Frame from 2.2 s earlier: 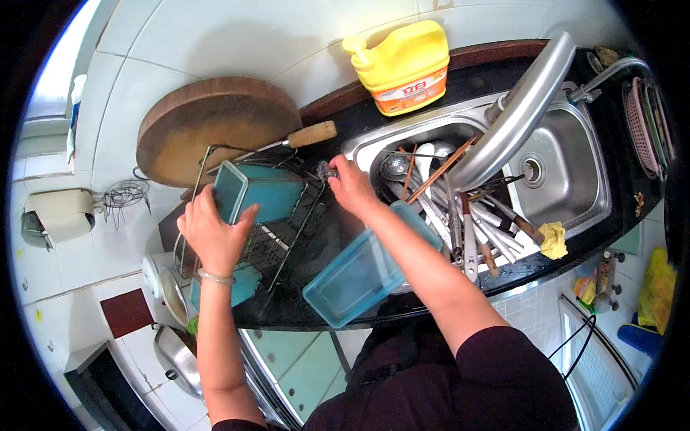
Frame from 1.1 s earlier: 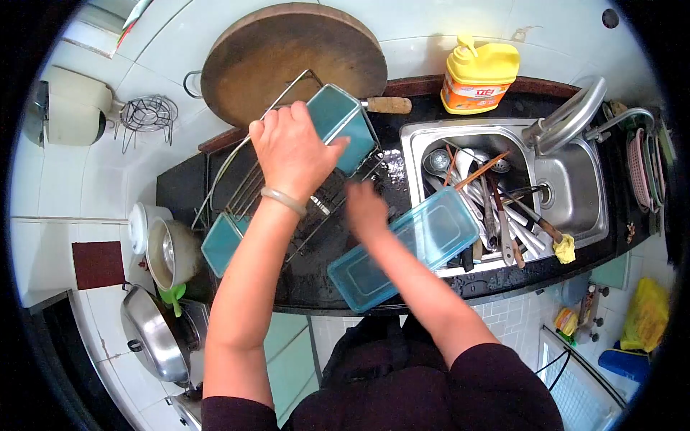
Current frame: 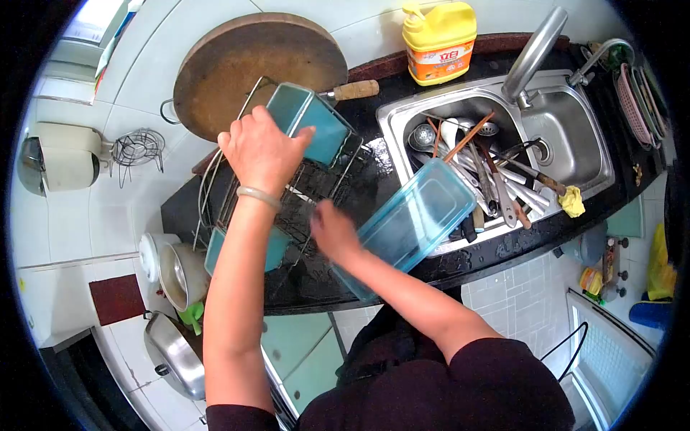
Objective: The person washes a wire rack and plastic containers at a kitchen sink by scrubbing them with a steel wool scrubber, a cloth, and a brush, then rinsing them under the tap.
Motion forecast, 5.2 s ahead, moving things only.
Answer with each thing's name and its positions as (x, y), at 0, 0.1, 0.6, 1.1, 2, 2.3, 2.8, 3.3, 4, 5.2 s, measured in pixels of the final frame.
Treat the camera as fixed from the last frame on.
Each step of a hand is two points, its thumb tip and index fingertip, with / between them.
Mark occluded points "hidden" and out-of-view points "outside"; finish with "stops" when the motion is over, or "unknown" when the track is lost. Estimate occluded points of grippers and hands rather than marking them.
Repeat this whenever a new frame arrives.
wire rack with teal holders: (282, 189) (282, 190) (291, 187) (298, 186) (275, 193) (278, 189) (277, 187) (278, 188) (263, 191) (253, 198)
steel wool scrubber: (317, 212) (311, 181) (318, 185) (357, 195) (291, 201) (281, 179) (260, 201) (252, 226) hidden (229, 197)
left hand: (306, 132)/(264, 121) (307, 132)/(267, 122) (314, 131)/(269, 121) (235, 181)/(173, 140) (236, 228)/(209, 190) (236, 221)/(220, 193) (235, 218)/(222, 197) (233, 216)/(219, 198) (216, 213)/(216, 210) (204, 217)/(202, 205)
right hand: (314, 220)/(319, 209) (312, 194)/(322, 182) (308, 203)/(314, 193) (361, 203)/(365, 184) (297, 209)/(304, 199) (274, 189)/(288, 185) (257, 215)/(268, 209) (255, 241)/(262, 232) (244, 183)/(243, 176) (240, 198)/(243, 196)

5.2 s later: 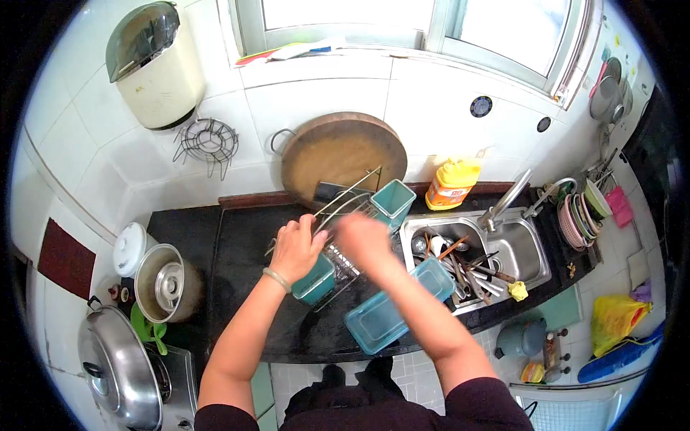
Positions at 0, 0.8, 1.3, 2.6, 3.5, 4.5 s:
steel wool scrubber: (334, 227) (397, 220) (389, 214) (420, 215) (324, 274) (366, 253)
left hand: (320, 230)/(314, 222) (327, 229)/(313, 240) (327, 228)/(314, 237) (326, 228)/(314, 237) (334, 231)/(321, 237) (334, 231)/(317, 240)
right hand: (347, 231)/(347, 231) (404, 216)/(400, 215) (397, 213)/(396, 208) (418, 221)/(417, 209) (329, 280)/(327, 268) (369, 255)/(373, 248)

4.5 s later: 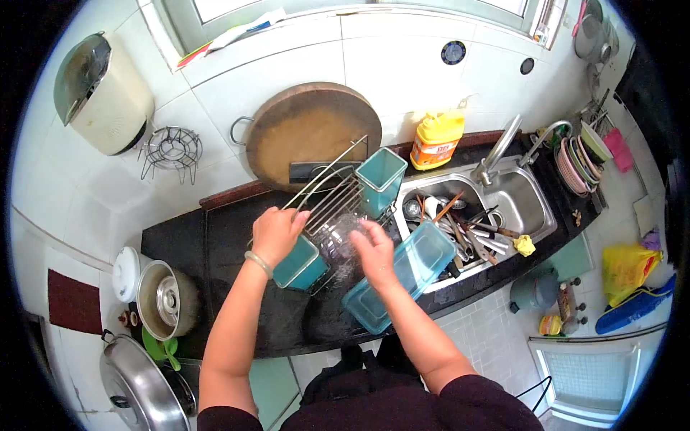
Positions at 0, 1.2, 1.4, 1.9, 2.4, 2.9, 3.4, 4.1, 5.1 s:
steel wool scrubber: (347, 233) (390, 183) (370, 186) (444, 230) (457, 239) (460, 242) (452, 212) (422, 193) (332, 192)
right hand: (350, 234)/(354, 225) (390, 193)/(395, 178) (374, 194)/(378, 180) (440, 233)/(446, 222) (452, 247)/(457, 234) (456, 250)/(462, 236) (449, 218)/(452, 206) (422, 198)/(420, 185) (334, 202)/(338, 198)

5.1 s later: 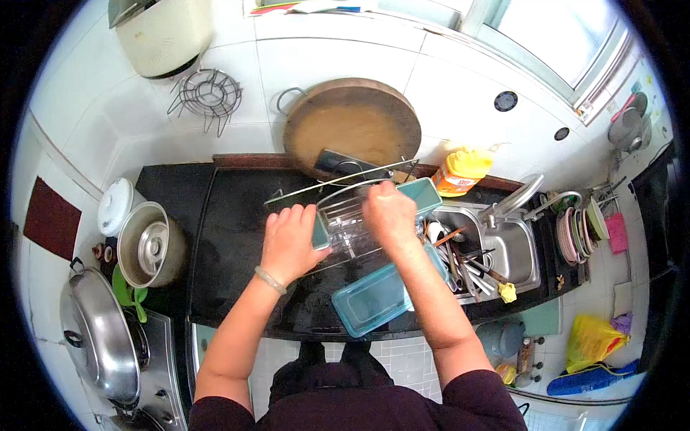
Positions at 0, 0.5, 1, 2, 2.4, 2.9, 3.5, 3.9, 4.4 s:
steel wool scrubber: (368, 192) (444, 221) (488, 273) (500, 284) (460, 278) (407, 239) (406, 232) (389, 261) (483, 284)
left hand: (326, 250)/(313, 209) (335, 255)/(314, 201) (419, 293)/(418, 305) (538, 409)/(530, 404) (317, 310)/(312, 311) (328, 245)/(321, 195) (329, 247)/(314, 209) (328, 243)/(311, 213) (312, 216)/(294, 185)
right hand: (367, 202)/(371, 199) (442, 228)/(446, 212) (487, 281)/(488, 272) (499, 288)/(496, 282) (459, 284)/(458, 276) (405, 244)/(412, 237) (398, 237)/(402, 235) (385, 266)/(390, 258) (481, 280)/(482, 278)

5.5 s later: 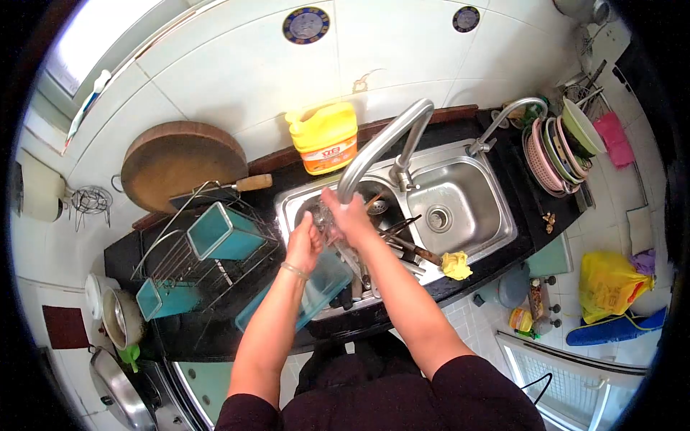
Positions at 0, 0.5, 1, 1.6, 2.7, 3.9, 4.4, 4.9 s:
steel wool scrubber: (325, 217) (336, 218) (351, 211) (387, 221) (358, 234) (413, 239) (396, 233) (363, 220)
left hand: (304, 211)/(308, 236) (309, 205)/(328, 201) (333, 199)/(338, 197) (367, 181)/(367, 198) (332, 269)/(325, 243) unknown
right hand: (319, 197)/(323, 203) (329, 198)/(330, 201) (346, 201)/(349, 200) (382, 226)/(382, 213) (368, 233)/(358, 222) (412, 247)/(409, 231) (393, 240)/(391, 224) (341, 212)/(332, 195)

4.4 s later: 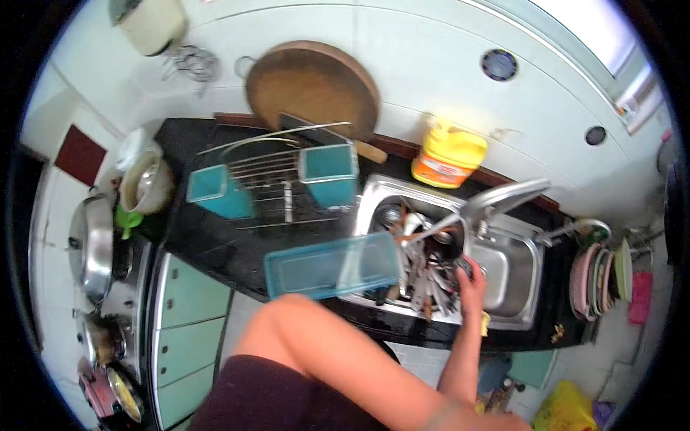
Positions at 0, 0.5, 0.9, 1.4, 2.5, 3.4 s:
steel wool scrubber: (464, 266) (448, 240) (433, 216) (433, 247) hidden hidden
yellow cloth: (485, 322) (485, 322) (485, 322) (485, 322) (487, 313) (430, 219)
left hand: outside (450, 211)/(454, 205) (419, 174)/(421, 192) (417, 251)/(419, 231) (349, 250)/(349, 242) (439, 213)/(447, 215)
right hand: (459, 270)/(464, 256) (437, 222)/(433, 205) (429, 213)/(428, 205) (430, 245)/(432, 237) (483, 321)/(492, 308) (433, 208)/(435, 203)

